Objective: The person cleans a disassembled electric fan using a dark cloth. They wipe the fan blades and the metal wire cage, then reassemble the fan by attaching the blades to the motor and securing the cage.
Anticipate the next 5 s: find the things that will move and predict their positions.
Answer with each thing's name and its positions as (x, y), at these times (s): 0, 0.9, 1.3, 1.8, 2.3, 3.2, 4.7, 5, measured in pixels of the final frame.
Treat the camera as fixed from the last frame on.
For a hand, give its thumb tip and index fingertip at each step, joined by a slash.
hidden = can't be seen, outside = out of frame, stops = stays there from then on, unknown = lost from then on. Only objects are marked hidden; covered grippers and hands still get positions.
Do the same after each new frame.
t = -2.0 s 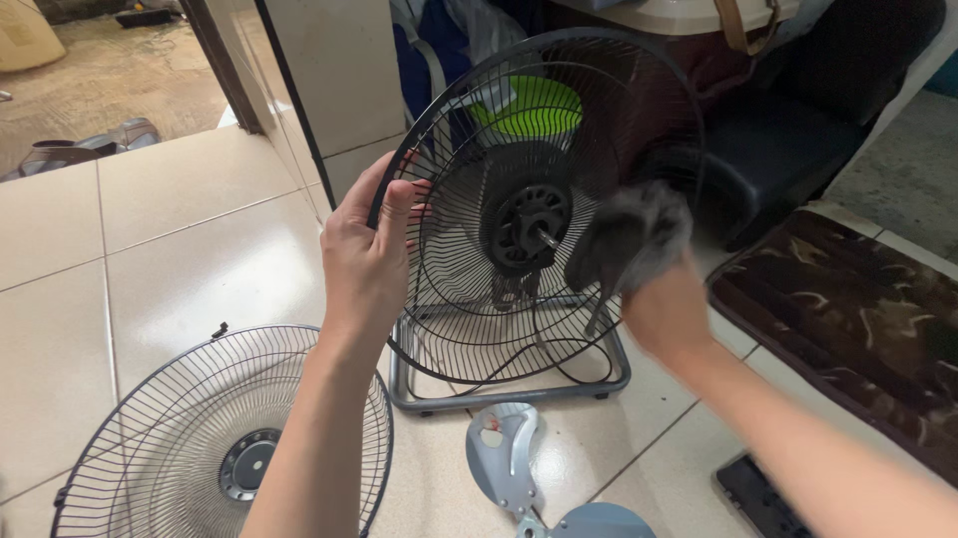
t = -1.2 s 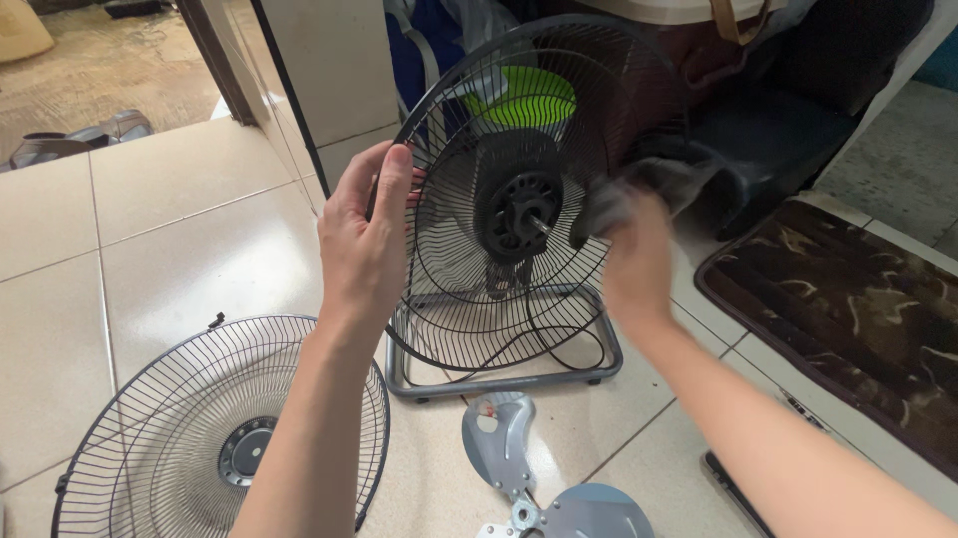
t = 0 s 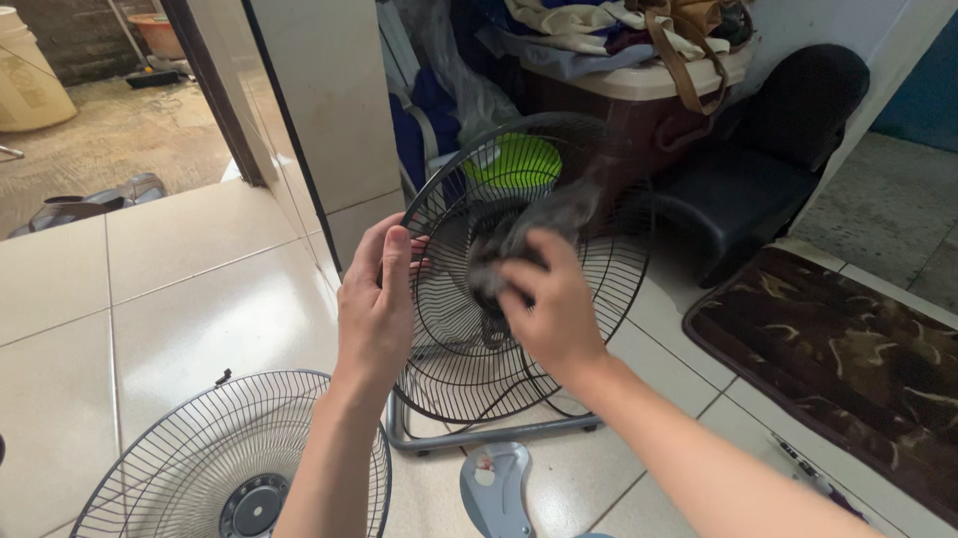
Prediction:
dark gray cloth: (524, 239) (491, 303) (555, 324) (447, 359) (629, 246) (674, 337) (623, 174) (582, 321)
black fan body with rear wire cage: (512, 262) (517, 261) (516, 267) (514, 270) (519, 270) (511, 274) (458, 276) (501, 270)
left hand: (398, 229)/(408, 216) (391, 237)/(405, 220) (391, 234)/(403, 219) (386, 233)/(398, 217) (390, 230)/(409, 235) (373, 221)/(374, 219) (631, 175)/(631, 147) (613, 159)/(634, 155)
right hand: (503, 293)/(500, 268) (493, 365)/(473, 342) (568, 325)/(558, 306) (449, 390)/(433, 369) (656, 270)/(639, 229) (692, 322)/(680, 309) (630, 157)/(595, 174) (579, 310)/(551, 324)

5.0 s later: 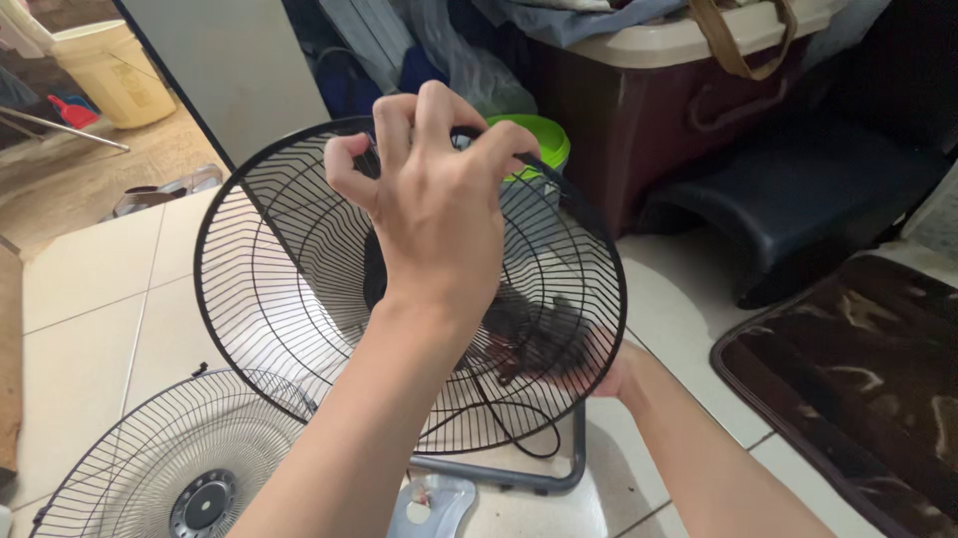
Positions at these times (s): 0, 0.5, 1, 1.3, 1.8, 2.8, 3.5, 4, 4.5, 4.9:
dark gray cloth: (539, 336) (555, 249) (507, 184) (360, 161) outside (296, 520) outside stops
silver three-blade fan propeller: (431, 511) (431, 511) (431, 511) (431, 511) (431, 511) (431, 511) outside outside outside (221, 511)
black fan body with rear wire cage: (412, 281) (414, 273) (443, 284) (424, 292) (415, 280) (430, 280) stops
left hand: (502, 155)/(525, 150) (463, 175)/(512, 127) (303, 247)/(245, 114) (228, 301)/(225, 205) (183, 307)/(168, 225) (263, 387)/(244, 343) outside outside outside (320, 379)/(323, 349)
right hand: (541, 323)/(508, 336) (571, 232)/(544, 234) (555, 119)/(554, 140) (455, 119)/(444, 114) (160, 231)/(186, 223) (386, 510)/(383, 505) outside outside outside/(425, 534) (332, 428)/(348, 381)

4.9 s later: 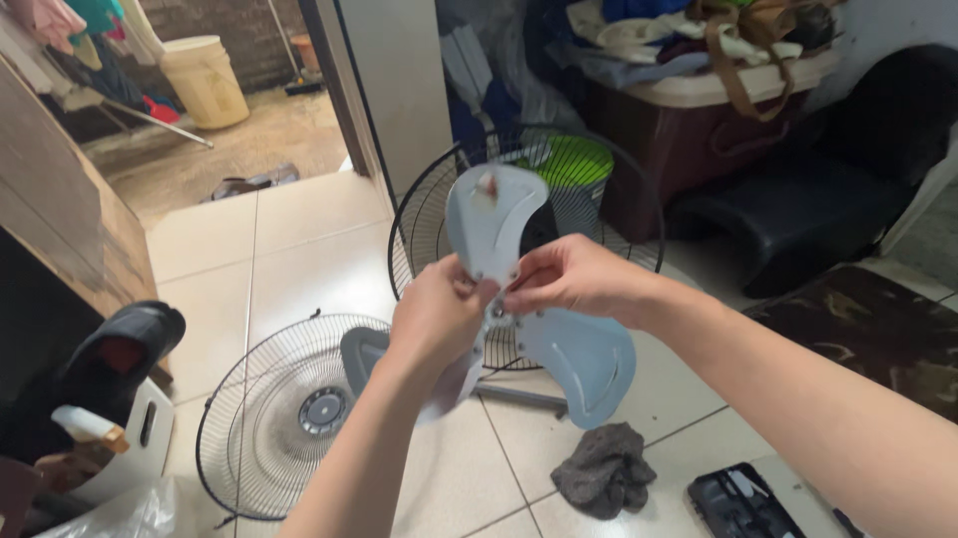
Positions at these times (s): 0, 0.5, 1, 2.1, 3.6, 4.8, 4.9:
silver three-blade fan propeller: (497, 309) (557, 199) (638, 261) (598, 310) (585, 282) (513, 343) (510, 345)
left hand: (492, 287)/(484, 276) (567, 187)/(544, 190) (659, 231)/(613, 242) (564, 245)/(581, 266) (545, 192)/(568, 201) (452, 273)/(479, 272) (461, 279)/(475, 275)
right hand: (508, 308)/(501, 294) (560, 202)/(564, 177) (642, 257)/(655, 246) (725, 222)/(640, 290) (636, 346)/(617, 291) (607, 432)/(607, 422) (615, 434)/(608, 422)

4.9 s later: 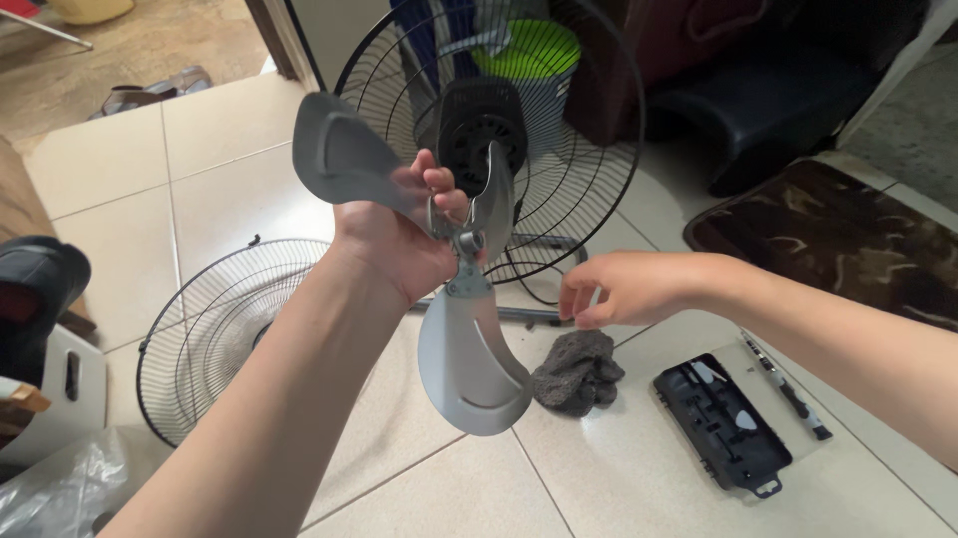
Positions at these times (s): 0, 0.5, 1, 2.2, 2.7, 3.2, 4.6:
silver three-blade fan propeller: (467, 242) (451, 220) (502, 204) (501, 187) (485, 181) (492, 172) (488, 169)
left hand: (405, 171)/(421, 164) (399, 100)/(424, 120) (489, 127)/(499, 118) (481, 178)/(486, 171) (476, 183)/(478, 176) (472, 171)/(476, 163) (486, 162)/(476, 157)
right hand: (578, 327)/(571, 317) (513, 258)/(478, 214) (495, 204)/(496, 188) (491, 188)/(493, 173) (488, 181)/(490, 156) (482, 173)/(492, 150) (504, 156)/(501, 156)

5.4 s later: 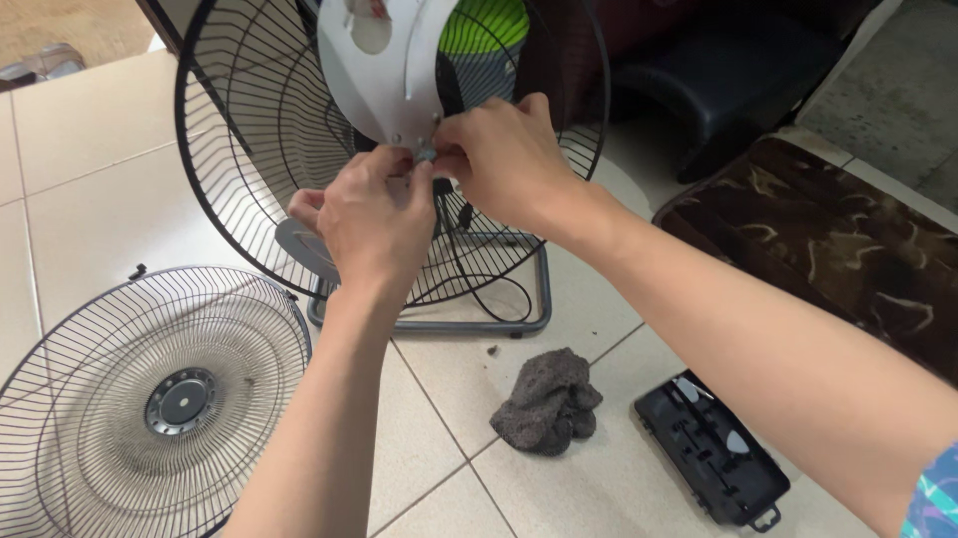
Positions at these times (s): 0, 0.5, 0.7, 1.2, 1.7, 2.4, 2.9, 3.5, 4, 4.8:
left hand: (425, 163)/(411, 163) (447, 173)/(359, 132) (502, 176)/(385, 142) (778, 231)/(735, 154) (780, 360)/(761, 314) (750, 376)/(742, 334) (744, 378)/(734, 337) (719, 207)/(720, 182) (471, 174)/(430, 154) (416, 168)/(386, 157)
right hand: (437, 164)/(442, 161) (506, 146)/(492, 116) (607, 128)/(593, 103) (834, 196)/(822, 175) (780, 353)/(773, 330) (744, 385)/(734, 378) (755, 384)/(746, 379) (762, 148)/(766, 133) (556, 79)/(535, 64) (456, 121)/(427, 121)

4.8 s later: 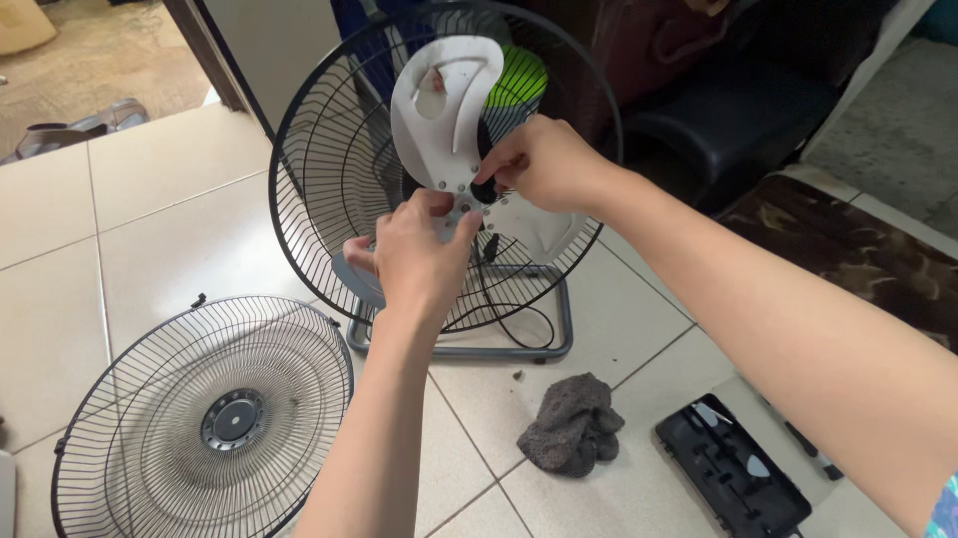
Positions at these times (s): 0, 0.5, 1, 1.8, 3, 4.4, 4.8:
left hand: (475, 216)/(448, 206) (467, 210)/(455, 208) (459, 215)/(445, 213) (460, 215)/(448, 204) (470, 214)/(476, 198) (467, 220)/(392, 237) (467, 218)/(443, 211)
right hand: (508, 176)/(483, 176) (485, 187)/(474, 176) (479, 188)/(467, 177) (487, 197)/(466, 200) (533, 248)/(523, 238) (489, 192)/(487, 182) (485, 200)/(483, 186)

